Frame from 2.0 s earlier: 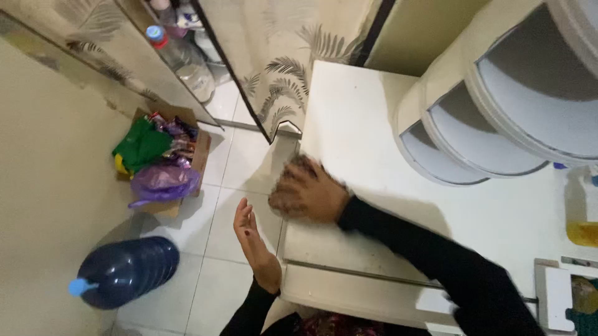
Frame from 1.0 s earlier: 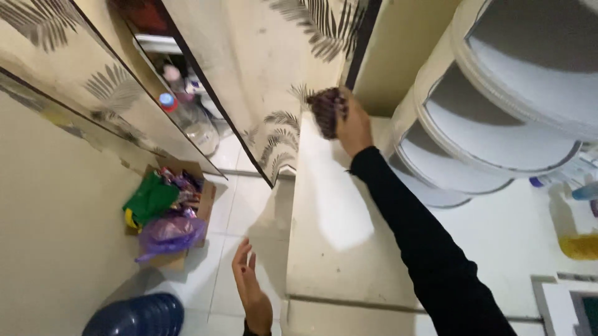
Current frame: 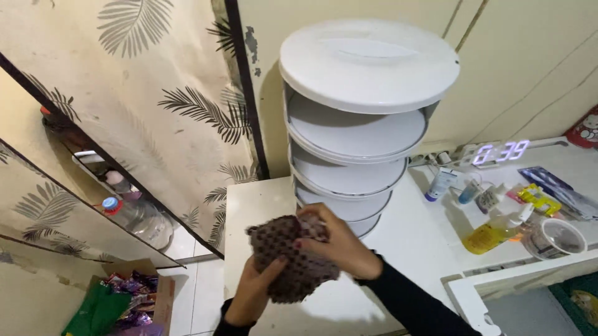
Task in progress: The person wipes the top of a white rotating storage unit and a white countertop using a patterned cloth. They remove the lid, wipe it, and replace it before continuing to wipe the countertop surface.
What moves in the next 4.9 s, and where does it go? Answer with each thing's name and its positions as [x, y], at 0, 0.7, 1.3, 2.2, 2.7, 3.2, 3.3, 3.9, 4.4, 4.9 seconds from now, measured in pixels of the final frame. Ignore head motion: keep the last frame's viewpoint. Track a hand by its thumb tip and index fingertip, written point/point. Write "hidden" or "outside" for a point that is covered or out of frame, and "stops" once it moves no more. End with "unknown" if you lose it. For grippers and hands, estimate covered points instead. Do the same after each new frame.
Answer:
brown checkered cloth: [290, 259] [375, 286] [409, 229] [390, 275] [375, 249] [358, 246] [354, 246] [364, 254] [402, 249] [414, 230]
yellow spray bottle: [493, 233] [493, 233] [493, 233] [492, 236] [509, 169] [478, 107] [477, 104] [541, 143] [504, 232] [502, 217]
left hand: [280, 261]/[287, 251] [359, 276]/[365, 265] [412, 264]/[410, 244] [374, 276]/[384, 266] [359, 264]/[367, 252] [340, 259]/[349, 247] [336, 261]/[345, 252] [349, 265]/[357, 253] [387, 247]/[396, 238] [391, 224]/[400, 206]
right hand: [298, 244]/[298, 215] [528, 269]/[568, 261] [412, 219]/[411, 208] [479, 233]/[528, 221] [506, 178]/[532, 113] [441, 63]/[427, 56] [436, 55]/[433, 66] [529, 99]/[501, 98] [510, 218]/[527, 205] [531, 226]/[578, 219]

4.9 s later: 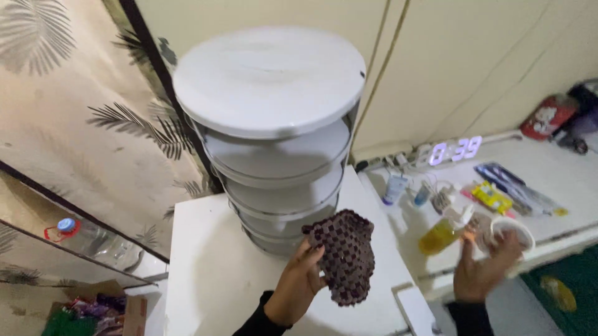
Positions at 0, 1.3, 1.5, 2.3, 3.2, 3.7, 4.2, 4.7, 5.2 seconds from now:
brown checkered cloth: [346, 255] [243, 47] [219, 46] [165, 60] [229, 34] [332, 67] [297, 60] [277, 53] [324, 81]
round white lid: [269, 79] [252, 80] [255, 78] [257, 84] [258, 86] [270, 92] [274, 110] [270, 110] [278, 117]
white tiered round storage unit: [280, 173] [263, 183] [266, 180] [268, 181] [264, 183] [275, 192] [281, 205] [280, 205] [285, 209]
left hand: [321, 252]/[333, 229] [209, 121]/[149, 76] [176, 106]/[153, 92] [157, 88]/[148, 86] [144, 78]/[149, 84] [160, 77]/[165, 74] [176, 88]/[172, 78] [170, 76]/[172, 75] [186, 80]/[183, 78]
right hand: [465, 235]/[504, 226] [243, 40]/[252, 37] [205, 58]/[227, 38] [162, 85]/[154, 69] [208, 33]/[247, 41] [340, 67]/[335, 75] [301, 54]/[296, 48] [288, 61]/[278, 45] [341, 75]/[318, 62]

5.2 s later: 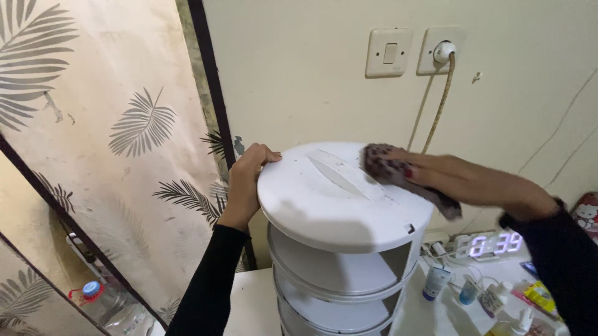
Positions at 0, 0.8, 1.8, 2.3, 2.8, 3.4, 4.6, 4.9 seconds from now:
brown checkered cloth: [394, 171] [362, 160] [350, 149] [364, 155] [408, 197] [321, 187] [424, 164] [370, 179]
round white lid: [344, 194] [344, 200] [356, 200] [351, 195] [343, 196] [347, 197] [357, 178] [364, 172]
white tiered round storage unit: [341, 282] [339, 289] [347, 288] [344, 286] [337, 288] [331, 292] [346, 269] [342, 271]
left hand: [281, 162]/[278, 161] [286, 163]/[285, 161] [290, 164]/[288, 159] [279, 151]/[287, 157] [281, 161]/[282, 162] [284, 169]/[282, 162] [316, 202]/[313, 169] [317, 193]/[316, 171]
right hand: [414, 169]/[387, 154] [372, 168]/[352, 152] [339, 146]/[328, 138] [373, 160]/[357, 152] [426, 239]/[400, 203] [309, 235]/[293, 193] [432, 180]/[428, 180] [329, 201]/[346, 181]

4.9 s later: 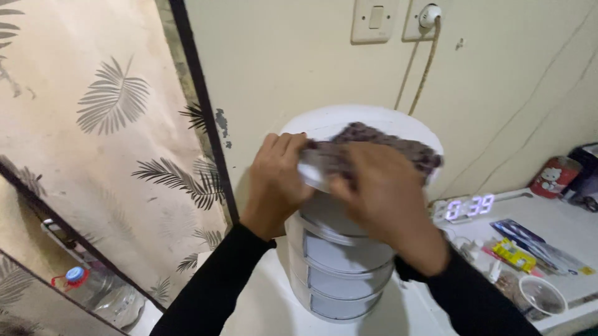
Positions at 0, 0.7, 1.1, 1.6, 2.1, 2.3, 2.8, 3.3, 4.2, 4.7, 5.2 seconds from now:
brown checkered cloth: [369, 151] [411, 136] [358, 145] [367, 162] [435, 148] [392, 158] [373, 171] [418, 165] [409, 157] [410, 113] [405, 158]
white tiered round storage unit: [344, 245] [348, 245] [341, 244] [340, 250] [344, 248] [340, 251] [341, 251] [346, 249] [347, 249] [348, 245] [353, 229]
left hand: [314, 169]/[312, 147] [311, 166]/[307, 145] [307, 163]/[301, 139] [318, 154]/[293, 121] [316, 164]/[293, 125] [328, 168]/[292, 123] [324, 158]/[293, 126] [318, 164]/[297, 129] [317, 164]/[302, 140] [310, 165]/[298, 136] [313, 170]/[300, 137]
right hand: [329, 176]/[344, 155] [413, 156]/[413, 157] [321, 166]/[331, 149] [324, 199]/[326, 156] [405, 171]/[403, 150] [332, 180]/[343, 149] [327, 222]/[328, 173] [378, 195]/[388, 160] [416, 184]/[400, 161] [421, 103]/[427, 134] [369, 212]/[377, 153]

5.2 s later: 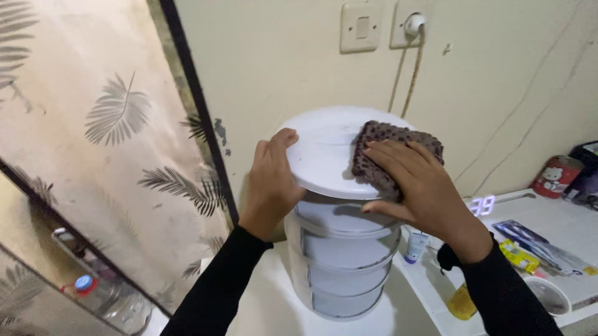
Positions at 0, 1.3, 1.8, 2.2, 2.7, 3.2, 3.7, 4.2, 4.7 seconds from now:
brown checkered cloth: [392, 154] [400, 214] outside outside [340, 326] [272, 316] outside [273, 303] [251, 323]
round white lid: [346, 151] [303, 220] outside outside outside outside outside outside outside
left hand: [306, 168]/[292, 136] [208, 266]/[207, 266] outside outside outside outside outside outside outside
right hand: [360, 206]/[366, 150] [404, 249]/[391, 230] outside outside outside/[331, 330] outside/[252, 335] outside [281, 301]/[293, 314] outside

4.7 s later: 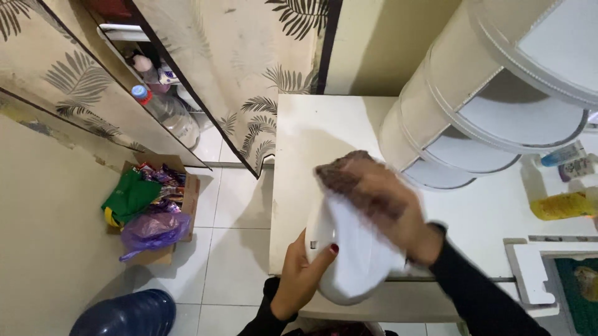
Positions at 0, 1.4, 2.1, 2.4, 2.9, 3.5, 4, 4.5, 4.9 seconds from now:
brown checkered cloth: [355, 182] [369, 188] [383, 151] [375, 205] [418, 166] [342, 181] [332, 202] [421, 125] [390, 130]
round white lid: [355, 238] [376, 246] [366, 232] [380, 214] [372, 234] [384, 192] [384, 191] [351, 209] [350, 217]
left hand: [328, 256]/[329, 239] [356, 276]/[354, 244] [341, 277]/[329, 254] [335, 276]/[334, 264] [336, 288]/[326, 260] [325, 256]/[307, 222] [329, 255]/[326, 238] [314, 281]/[307, 239] [338, 252]/[336, 228]
right hand: [349, 212]/[346, 193] [352, 194]/[365, 178] [385, 159]/[374, 142] [317, 287]/[320, 259] [434, 159]/[409, 171] [299, 265]/[286, 220] [290, 281]/[272, 247] [426, 127]/[410, 156] [380, 180]/[378, 158]

